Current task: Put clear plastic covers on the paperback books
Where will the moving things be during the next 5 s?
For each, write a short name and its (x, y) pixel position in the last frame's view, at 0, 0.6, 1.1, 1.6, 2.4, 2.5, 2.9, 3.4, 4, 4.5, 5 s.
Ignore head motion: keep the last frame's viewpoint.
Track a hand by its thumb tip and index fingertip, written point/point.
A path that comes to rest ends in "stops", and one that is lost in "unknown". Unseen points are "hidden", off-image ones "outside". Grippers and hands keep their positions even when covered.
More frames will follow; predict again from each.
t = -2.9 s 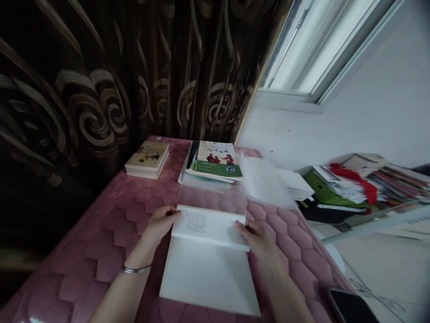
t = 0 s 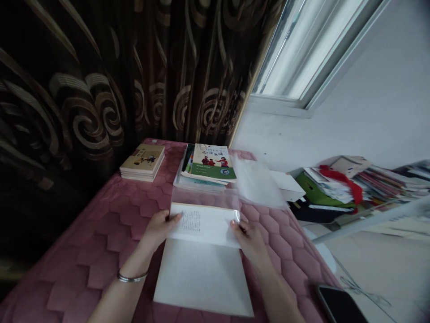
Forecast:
left hand: (183, 217)/(178, 221) (182, 218)/(178, 221) (182, 220)/(179, 220) (183, 220)/(179, 219) (187, 223)/(185, 217) (186, 222)/(183, 218) (186, 223)/(183, 215) (185, 228)/(184, 211) (187, 218)/(183, 209) (181, 214)/(174, 220) (175, 217)/(170, 224)
right hand: (230, 221)/(234, 234) (231, 224)/(234, 235) (231, 222)/(232, 231) (232, 218)/(239, 233) (232, 220)/(230, 229) (230, 223)/(230, 230) (228, 234)/(224, 225) (226, 230)/(227, 219) (234, 219)/(236, 226) (233, 219)/(232, 225) unknown

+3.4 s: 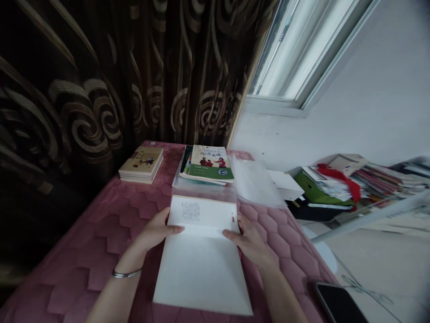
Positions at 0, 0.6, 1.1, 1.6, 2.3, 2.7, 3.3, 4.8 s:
clear plastic book cover: (204, 195) (203, 195) (202, 199) (201, 203) (201, 201) (201, 199) stops
left hand: (184, 229)/(182, 212) (186, 219)/(181, 210) (179, 215)/(173, 221) (174, 218)/(169, 225) (175, 220)/(169, 231) (176, 219)/(172, 227) (176, 217)/(172, 225) (181, 217)/(173, 206)
right hand: (224, 230)/(226, 219) (232, 219)/(234, 226) (231, 219)/(230, 225) unknown

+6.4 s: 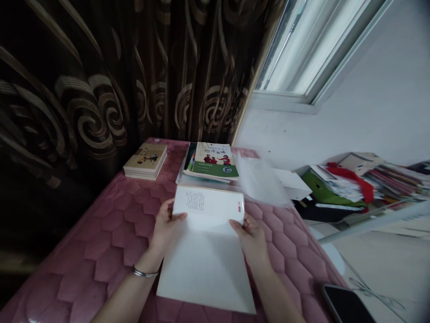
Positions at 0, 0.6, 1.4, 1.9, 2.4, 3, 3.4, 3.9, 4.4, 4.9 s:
clear plastic book cover: (209, 193) (209, 192) (209, 190) (207, 190) (207, 189) (207, 190) (208, 190) (207, 193) (207, 196) (204, 207)
left hand: (187, 213)/(177, 201) (183, 211)/(178, 202) (185, 214)/(178, 205) (184, 214)/(178, 207) (184, 214)/(178, 208) (183, 216)/(177, 206) (181, 214)/(177, 209) (182, 221)/(177, 207) (180, 217)/(175, 204) (195, 231)/(205, 217)

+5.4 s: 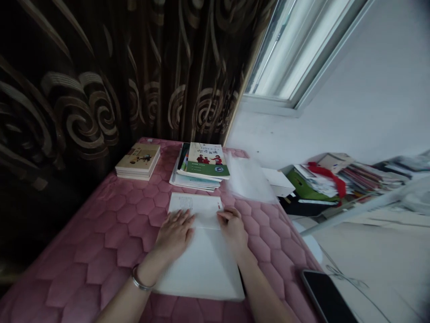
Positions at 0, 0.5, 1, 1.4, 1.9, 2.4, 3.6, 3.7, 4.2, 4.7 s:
left hand: (191, 229)/(196, 217) (190, 229)/(196, 218) (188, 226)/(178, 213) (194, 210)/(193, 197) (193, 210)/(194, 196) (188, 204)/(179, 192) (180, 227)/(174, 219) stops
right hand: (221, 215)/(215, 214) (210, 224)/(205, 222) (211, 227)/(207, 223) (211, 226)/(206, 222) (186, 203)/(192, 193) (203, 204)/(216, 196) (169, 198)/(180, 196) (169, 210)/(179, 206) (168, 200)/(179, 197) unknown

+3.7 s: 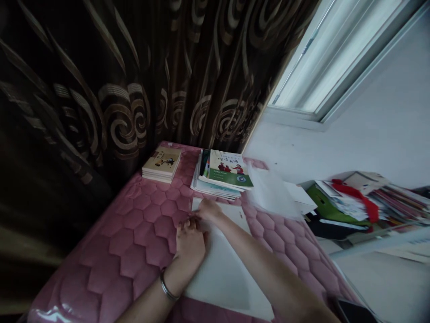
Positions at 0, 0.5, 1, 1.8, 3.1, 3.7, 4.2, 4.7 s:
left hand: (203, 232)/(197, 221) (203, 231)/(197, 222) (203, 231)/(198, 222) (255, 245)/(240, 225) (258, 247)/(244, 227) (258, 247)/(243, 228) (261, 256)/(246, 230) (223, 303)/(235, 281)
right hand: (190, 213)/(200, 210) (190, 204)/(200, 201) unknown

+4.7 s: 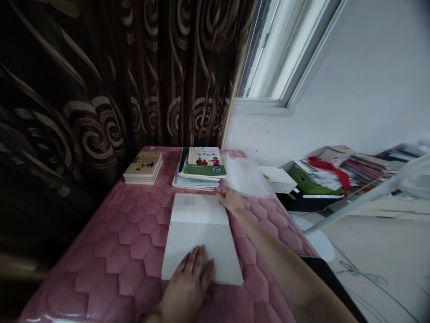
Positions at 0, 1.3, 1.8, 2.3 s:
paperback book with tan cover: (200, 233) (201, 225) (205, 225) (186, 227)
clear plastic book cover: (200, 210) (219, 223) (225, 221) (204, 226)
left hand: (203, 281)/(212, 260) (164, 222)/(171, 224) (167, 217)/(170, 209) (170, 221)/(174, 210)
right hand: (218, 193)/(221, 194) (237, 225)/(242, 234) (247, 216)/(234, 220) (211, 214)/(201, 205)

